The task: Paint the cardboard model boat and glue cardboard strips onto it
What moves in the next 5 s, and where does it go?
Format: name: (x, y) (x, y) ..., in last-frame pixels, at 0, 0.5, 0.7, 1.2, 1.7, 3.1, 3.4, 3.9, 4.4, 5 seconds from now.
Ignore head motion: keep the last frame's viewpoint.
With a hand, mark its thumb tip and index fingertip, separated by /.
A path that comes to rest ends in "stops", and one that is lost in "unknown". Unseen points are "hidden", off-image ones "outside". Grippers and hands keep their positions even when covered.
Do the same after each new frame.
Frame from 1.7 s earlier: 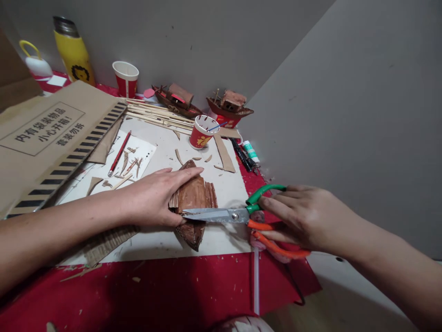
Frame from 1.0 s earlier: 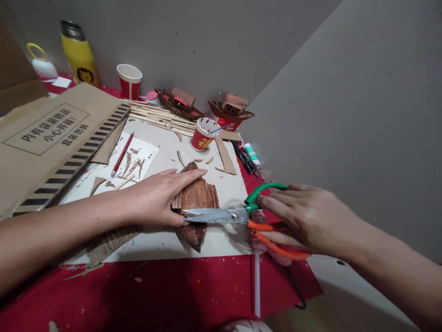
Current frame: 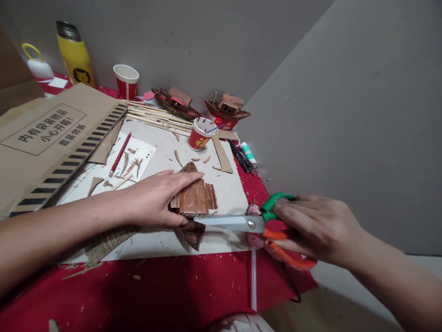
brown cardboard model boat: (193, 202) (194, 201) (196, 202) (204, 192) (262, 245) (224, 231) (224, 233) (218, 231) stops
green and orange scissors: (260, 225) (218, 287) (193, 287) (180, 294) stops
left hand: (184, 218)/(201, 176) (191, 226)/(205, 180) (197, 219)/(206, 179) (211, 192)/(203, 157) (237, 281)/(246, 170) (219, 247)/(251, 202) (220, 247)/(244, 199) (223, 245)/(243, 201) (220, 242)/(241, 201) (224, 246)/(247, 203)
right hand: (272, 237)/(271, 223) (235, 301)/(243, 280) (210, 294)/(218, 274) (276, 225)/(270, 193) (343, 213)/(238, 191) (236, 196)/(211, 182) (235, 196)/(210, 184) (227, 196)/(206, 182) (231, 196)/(208, 181) (231, 196)/(210, 183)

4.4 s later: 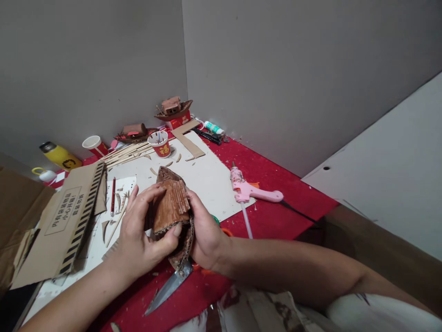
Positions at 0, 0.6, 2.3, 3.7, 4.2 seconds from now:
brown cardboard model boat: (174, 216) (175, 215) (178, 208) (183, 208) (156, 220)
left hand: (176, 223)/(166, 193) (179, 225)/(169, 192) (172, 224)/(155, 180) (144, 188)/(159, 197) (131, 184)/(149, 203)
right hand: (179, 188)/(159, 188) (180, 188)/(161, 188) (176, 185)/(153, 197) (180, 194)/(153, 209) (170, 200)/(141, 233)

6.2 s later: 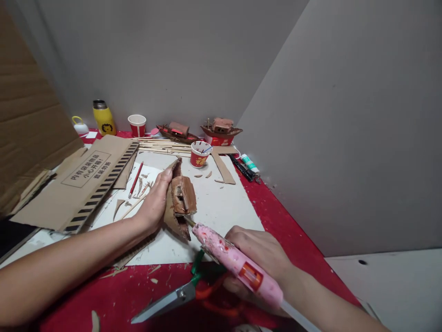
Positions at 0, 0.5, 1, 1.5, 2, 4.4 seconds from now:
pink hot glue gun: (233, 259) (224, 256) (220, 254) (236, 259) (239, 262) (266, 265)
left hand: (168, 172)/(179, 171) (171, 171)/(179, 170) (174, 172)/(181, 170) (172, 172)/(181, 172) (176, 174)/(186, 177) unknown
right hand: (223, 285)/(228, 264) (212, 276)/(225, 262) (209, 269)/(222, 260) (223, 274)/(237, 264) (227, 281)/(239, 265) (249, 269)/(256, 261)

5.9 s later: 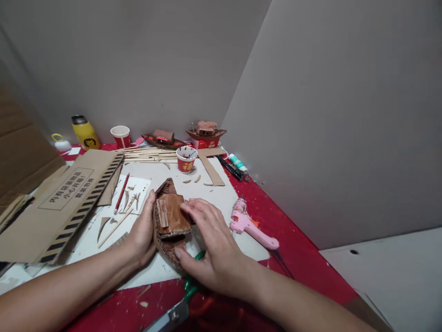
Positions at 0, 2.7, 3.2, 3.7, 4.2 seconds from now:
right hand: (179, 245)/(181, 207) (172, 243)/(170, 210) stops

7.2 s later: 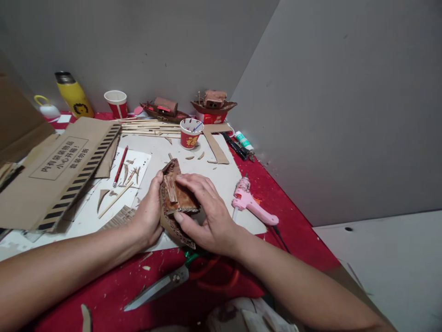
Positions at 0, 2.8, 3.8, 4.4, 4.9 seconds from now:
brown cardboard model boat: (178, 201) (177, 208) (186, 173) (207, 212) (203, 214)
left hand: (162, 172)/(180, 173) (183, 185)/(193, 199) (181, 177)/(173, 152) (197, 199)/(203, 185) (194, 199)/(198, 183)
right hand: (177, 212)/(174, 182) (199, 229)/(181, 174) (181, 205)/(183, 176) (243, 191)/(223, 184) (237, 198)/(215, 198)

